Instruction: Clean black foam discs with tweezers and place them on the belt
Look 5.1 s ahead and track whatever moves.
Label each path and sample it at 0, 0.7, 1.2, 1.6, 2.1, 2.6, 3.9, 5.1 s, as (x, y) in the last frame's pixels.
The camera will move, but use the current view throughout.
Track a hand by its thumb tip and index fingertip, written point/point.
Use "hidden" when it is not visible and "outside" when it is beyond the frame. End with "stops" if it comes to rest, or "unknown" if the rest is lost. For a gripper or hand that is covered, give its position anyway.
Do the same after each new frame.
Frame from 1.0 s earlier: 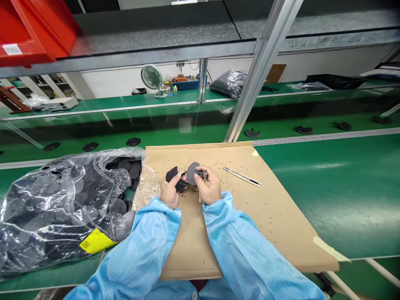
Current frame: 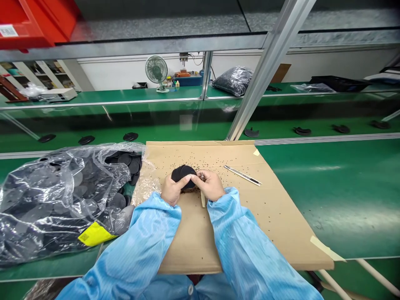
small metal trimming tool: (202, 188) (202, 186) (202, 187) (203, 183) (200, 186) (197, 183) (198, 171) (188, 176)
curved black plastic piece: (182, 178) (182, 178) (182, 178) (185, 183) (183, 188) (184, 176) (171, 171) (175, 173)
black foam disc: (184, 173) (183, 173) (183, 173) (186, 177) (184, 181) (185, 174) (172, 170) (175, 172)
right hand: (191, 175)/(199, 183) (191, 175)/(200, 183) (191, 175)/(200, 183) (189, 181)/(196, 188) (185, 185)/(198, 193) (188, 184)/(187, 180) (195, 173)/(195, 161) (191, 178)/(187, 170)

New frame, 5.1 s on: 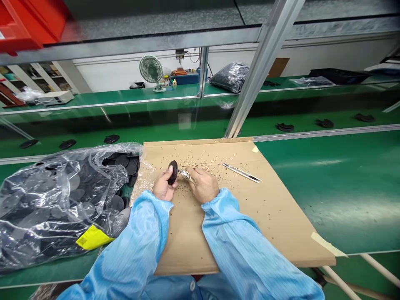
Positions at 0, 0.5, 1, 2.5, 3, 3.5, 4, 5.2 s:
small metal trimming tool: (186, 175) (193, 172) (191, 173) (185, 181) (189, 177) (203, 167) (198, 169) (206, 170)
curved black plastic piece: (173, 172) (173, 173) (173, 172) (171, 178) (171, 175) (172, 172) (174, 170) (148, 131)
black foam disc: (173, 172) (173, 172) (173, 171) (172, 177) (171, 175) (172, 172) (174, 170) (148, 131)
left hand: (174, 166)/(172, 169) (170, 167)/(169, 164) (173, 169)/(173, 167) (174, 171)/(174, 169) (173, 170)/(173, 168) (174, 170)/(170, 162) (176, 170)/(172, 163) (201, 136)/(199, 132)
right hand: (190, 177)/(185, 170) (190, 174)/(189, 166) (188, 176)/(186, 167) (190, 184)/(182, 178) (191, 180)/(184, 172) (197, 169)/(198, 161) (195, 170)/(194, 163) (202, 167)/(202, 159)

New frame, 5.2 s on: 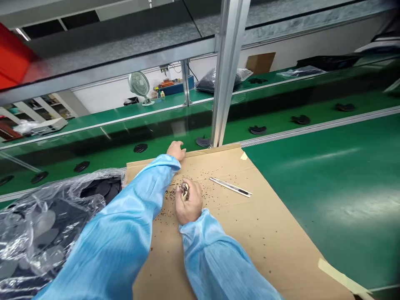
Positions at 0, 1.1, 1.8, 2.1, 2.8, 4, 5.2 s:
small metal trimming tool: (184, 191) (180, 189) (166, 202) (165, 201) (168, 200) (159, 214) (164, 205)
curved black plastic piece: (202, 142) (139, 187) (138, 205) (139, 206) (137, 202) (142, 213) (136, 210)
left hand: (185, 149)/(183, 144) (144, 180)/(143, 177) (146, 200)/(144, 198) (147, 202)/(146, 197) (146, 200)/(142, 196) (147, 199)/(150, 195) (141, 200)/(146, 193)
right hand: (180, 188)/(180, 178) (175, 189)/(175, 181) (166, 204)/(161, 196) (167, 203)/(161, 196) (168, 204)/(163, 198) (164, 216)/(158, 215) (160, 209)/(157, 198)

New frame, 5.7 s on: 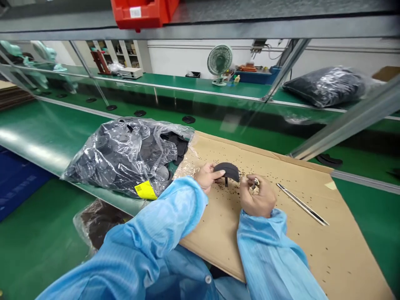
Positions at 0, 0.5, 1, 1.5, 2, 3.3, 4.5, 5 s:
small metal trimming tool: (254, 184) (167, 168) (234, 149) (249, 180) (243, 182) (240, 186) (256, 182) (267, 189)
curved black plastic piece: (227, 171) (225, 169) (223, 168) (216, 177) (210, 176) (210, 174) (208, 128) (208, 128)
black foam disc: hidden hidden (223, 151) (227, 182) (213, 173) (211, 173) (208, 128) (208, 128)
right hand: (242, 180)/(245, 178) (166, 176)/(166, 166) (214, 151)/(219, 148) (237, 179)/(237, 175) (234, 178)/(233, 179) (233, 181)/(228, 177) (256, 175)/(249, 175) (272, 180)/(259, 181)

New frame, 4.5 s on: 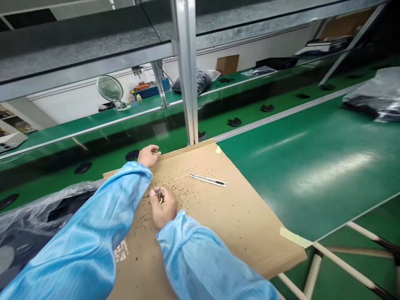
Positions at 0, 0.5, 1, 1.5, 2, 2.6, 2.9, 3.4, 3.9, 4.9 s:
small metal trimming tool: (160, 195) (176, 190) (173, 189) (154, 201) (152, 202) (144, 212) (144, 210) (146, 208) (147, 208) (142, 216)
curved black plastic piece: (201, 135) (201, 135) (177, 162) (124, 222) (128, 218) (109, 219) (112, 218) (114, 218) (109, 220) (114, 221)
right hand: (154, 191)/(153, 193) (174, 182)/(168, 188) (164, 182)/(169, 181) (142, 205)/(146, 194) (140, 206)/(145, 196) (141, 216)/(139, 208) (142, 214)/(140, 207) (148, 210)/(142, 205) (150, 210)/(144, 205) (142, 220)/(136, 215)

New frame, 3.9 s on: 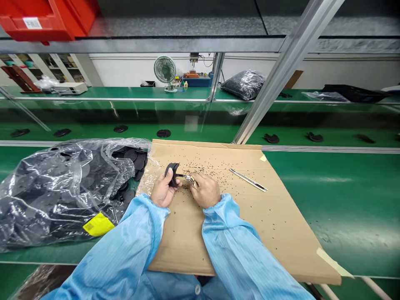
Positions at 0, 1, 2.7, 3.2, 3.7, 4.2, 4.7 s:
small metal trimming tool: (191, 180) (186, 185) (167, 168) (126, 177) (181, 161) (198, 178) (197, 179)
black foam disc: hidden hidden hidden hidden (163, 161) (186, 175) (189, 178)
left hand: (173, 168)/(173, 169) (174, 170)/(174, 169) (185, 173)/(185, 169) unknown
right hand: (194, 183)/(188, 177) (186, 188)/(181, 182) (162, 174)/(160, 166) (127, 183)/(128, 177) (167, 167)/(166, 157) (188, 178)/(188, 173) (190, 179)/(190, 167)

